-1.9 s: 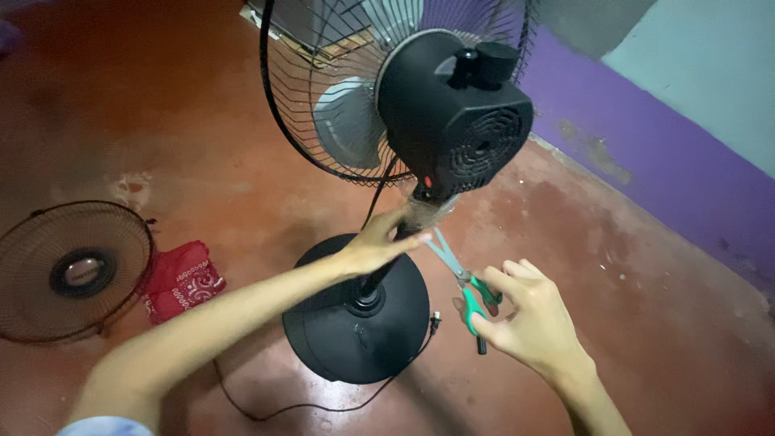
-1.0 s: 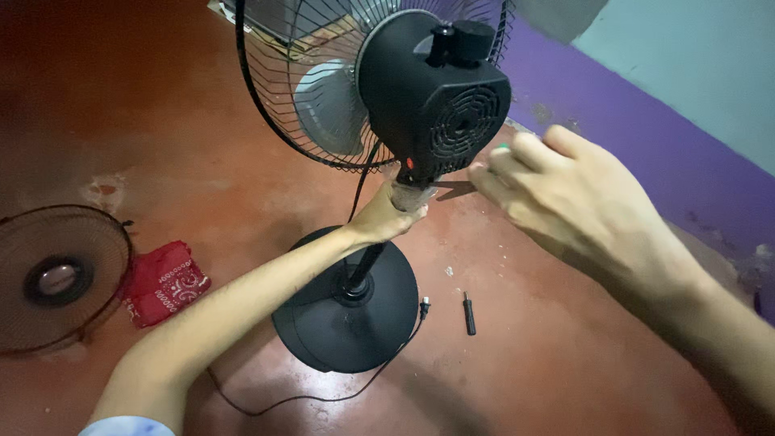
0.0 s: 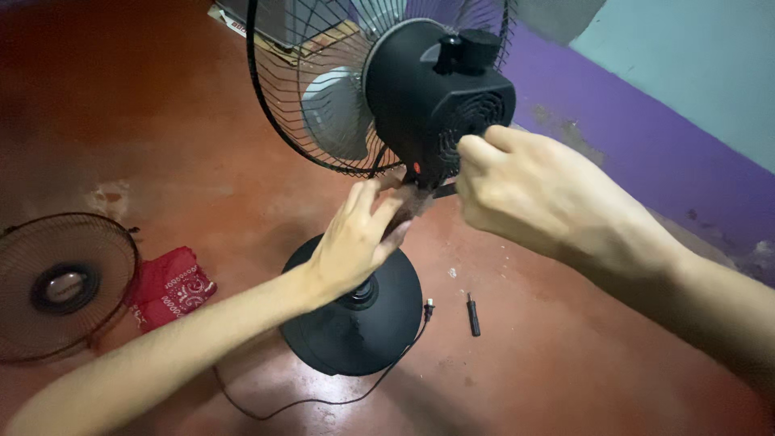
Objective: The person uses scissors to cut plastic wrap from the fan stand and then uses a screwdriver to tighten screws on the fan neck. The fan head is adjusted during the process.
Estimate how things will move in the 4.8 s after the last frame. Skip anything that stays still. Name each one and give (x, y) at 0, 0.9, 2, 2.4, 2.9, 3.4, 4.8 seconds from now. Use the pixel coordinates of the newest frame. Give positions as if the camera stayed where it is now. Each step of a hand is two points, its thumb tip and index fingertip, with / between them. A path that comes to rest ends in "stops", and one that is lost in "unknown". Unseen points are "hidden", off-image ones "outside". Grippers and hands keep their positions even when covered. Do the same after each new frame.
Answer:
green-handled scissors: (451, 189) (466, 193) (463, 210) (496, 220) (500, 222) (485, 262) (453, 263)
left hand: (405, 231)/(407, 193) (422, 204)/(431, 177) (404, 205)/(431, 185) (402, 217)/(420, 193) (381, 215)/(405, 207) (404, 218)/(410, 207) (395, 204)/(394, 204)
right hand: (505, 187)/(514, 187) (510, 198)/(508, 178) (507, 222)/(518, 224) (535, 236)/(511, 195) (535, 236)/(512, 200) (481, 291)/(488, 282) (442, 282)/(445, 299)

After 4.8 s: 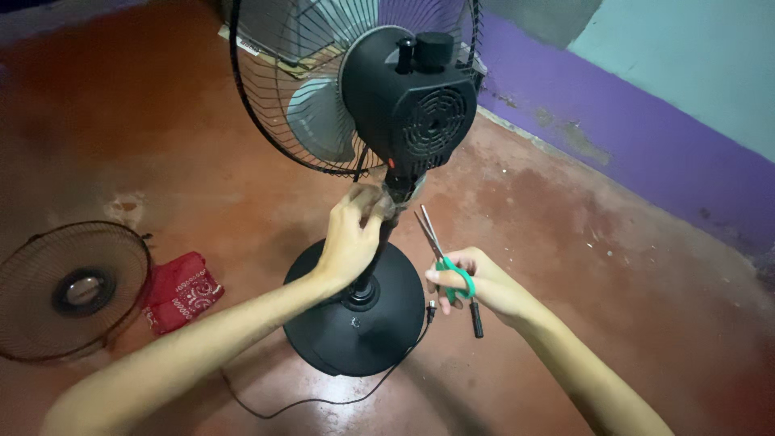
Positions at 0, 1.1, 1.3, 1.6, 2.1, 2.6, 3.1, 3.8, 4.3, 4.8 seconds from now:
green-handled scissors: (441, 257) (403, 275) (411, 258) (407, 221) (363, 214) (371, 217) (379, 220) hidden hidden hidden
left hand: (384, 201)/(384, 202) (363, 210)/(367, 205) (363, 205)/(363, 212) (365, 204)/(360, 206) (370, 194)/(371, 204) (370, 189)/(376, 195) (358, 195)/(353, 209) (352, 203)/(367, 192) (361, 199)/(370, 196) (362, 198)/(372, 196)
right hand: (430, 276)/(435, 293) (385, 296)/(397, 306) (426, 272)/(435, 264) (453, 235)/(445, 200) (426, 237)/(430, 231) (410, 238)/(415, 239) (443, 229)/(452, 228) (415, 243)/(422, 241) (416, 236)/(421, 241) (398, 238)/(395, 230)

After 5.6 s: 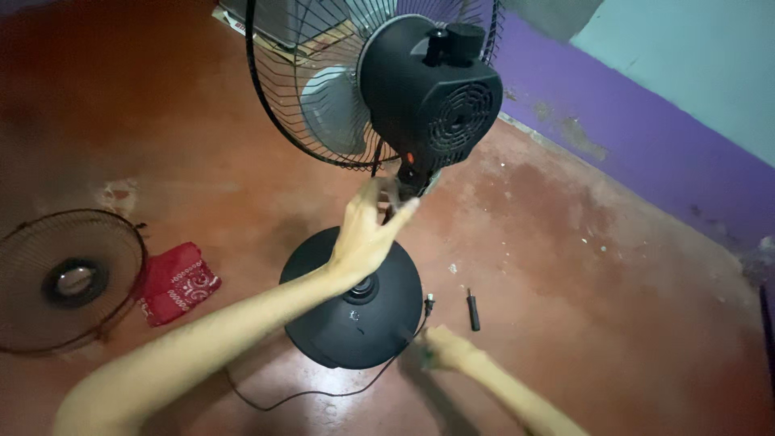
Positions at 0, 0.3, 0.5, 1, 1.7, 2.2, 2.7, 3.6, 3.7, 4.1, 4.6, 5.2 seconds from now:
green-handled scissors: (421, 349) (393, 360) (403, 383) stops
piece of clear plastic wrap: (421, 189) (421, 189) (421, 189) (428, 194) (412, 202) (410, 193) (432, 189) (429, 182) (432, 186) (435, 188) (439, 198) (405, 296)
left hand: (414, 204)/(397, 195) (382, 190)/(388, 185) (379, 188)/(387, 182) (388, 185)/(395, 185) (396, 189)/(415, 208) (379, 190)/(420, 205) (438, 197)/(415, 175) (413, 204)/(404, 186) (418, 206)/(403, 183) (419, 206)/(407, 186) (415, 212)/(403, 185) (386, 198)/(401, 199)
right hand: (423, 367)/(415, 344) (406, 346)/(409, 345) (423, 253)/(424, 233) (420, 204)/(420, 182) (400, 189)/(385, 185) (402, 196)/(393, 188) (449, 186)/(445, 180) (438, 190)/(434, 183) (439, 191)/(438, 186) (441, 205)/(444, 205) (448, 235)/(447, 230) (428, 334)/(429, 330)

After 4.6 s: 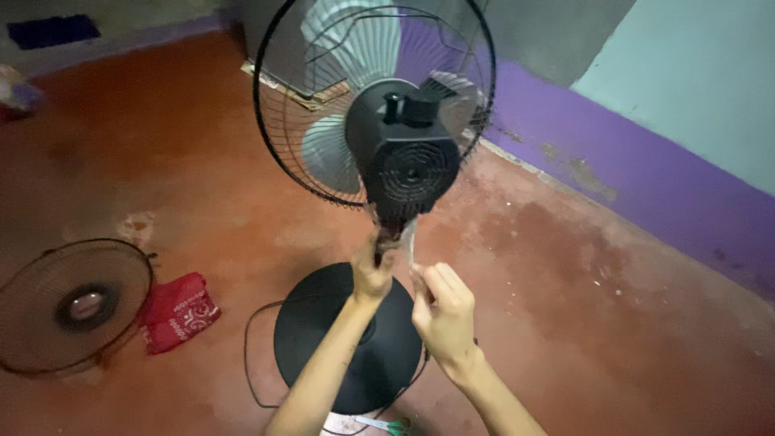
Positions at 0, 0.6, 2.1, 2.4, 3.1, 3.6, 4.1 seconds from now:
piece of clear plastic wrap: (409, 240) (383, 327) (247, 280) stops
left hand: (396, 251)/(389, 225) (373, 236)/(390, 238) (305, 243)/(301, 239) (379, 211)/(382, 221) (367, 200)/(376, 210) (398, 249)/(385, 240) (398, 269)/(396, 265)
right hand: (419, 276)/(417, 271) (400, 375)/(401, 370) (404, 286)/(405, 263) (402, 241)/(418, 214) (392, 238)/(400, 198) (422, 240)/(425, 215) (418, 254)/(418, 237)

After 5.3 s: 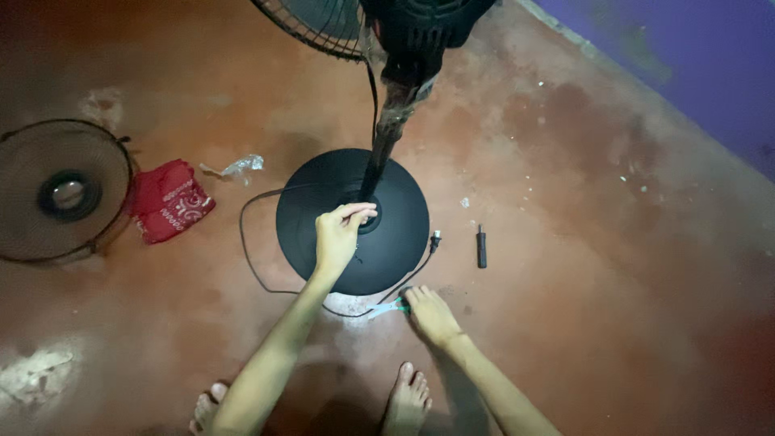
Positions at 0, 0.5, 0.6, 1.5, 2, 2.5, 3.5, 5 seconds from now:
green-handled scissors: (396, 305) (418, 272) (442, 237) (437, 131) (435, 127) (433, 120) (461, 149) (450, 177)
left hand: (365, 212)/(372, 206) (376, 187)/(373, 188) (378, 164)/(370, 156) (371, 106)/(399, 95) (368, 98)/(400, 95) (366, 101)/(397, 97) (407, 102)/(375, 90) (367, 104)/(371, 98)
right hand: (410, 311)/(408, 297) (426, 284)/(418, 268) (442, 252)/(435, 232) (446, 163)/(433, 130) (452, 144)/(437, 124) (456, 151)/(441, 115) (464, 183)/(464, 151) (452, 205)/(452, 177)

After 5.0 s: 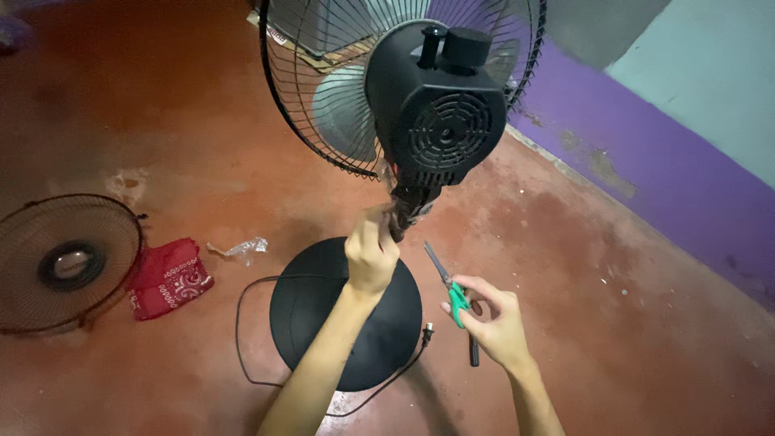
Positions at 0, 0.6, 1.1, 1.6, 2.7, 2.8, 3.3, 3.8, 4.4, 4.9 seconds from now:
green-handled scissors: (449, 283) (443, 266) (436, 257) (421, 246) (416, 262) (416, 262) (405, 261) (389, 362) (357, 398) (357, 398)
left hand: (381, 215)/(384, 211) (379, 224)/(385, 219) (384, 220)/(387, 233) (383, 234)/(387, 235) (382, 229)/(374, 249) (378, 229)/(374, 249) (376, 234)/(382, 250) (369, 220)/(378, 232) (402, 228)/(405, 226) (397, 224)/(410, 211)
right hand: (450, 308)/(451, 282) (458, 298)/(457, 261) (457, 287)/(452, 250) (451, 283)/(446, 241) (456, 283)/(440, 250) (454, 286)/(440, 248) (455, 307)/(429, 249) (413, 365)/(405, 336) (424, 265)/(420, 256) (409, 232)/(409, 220)

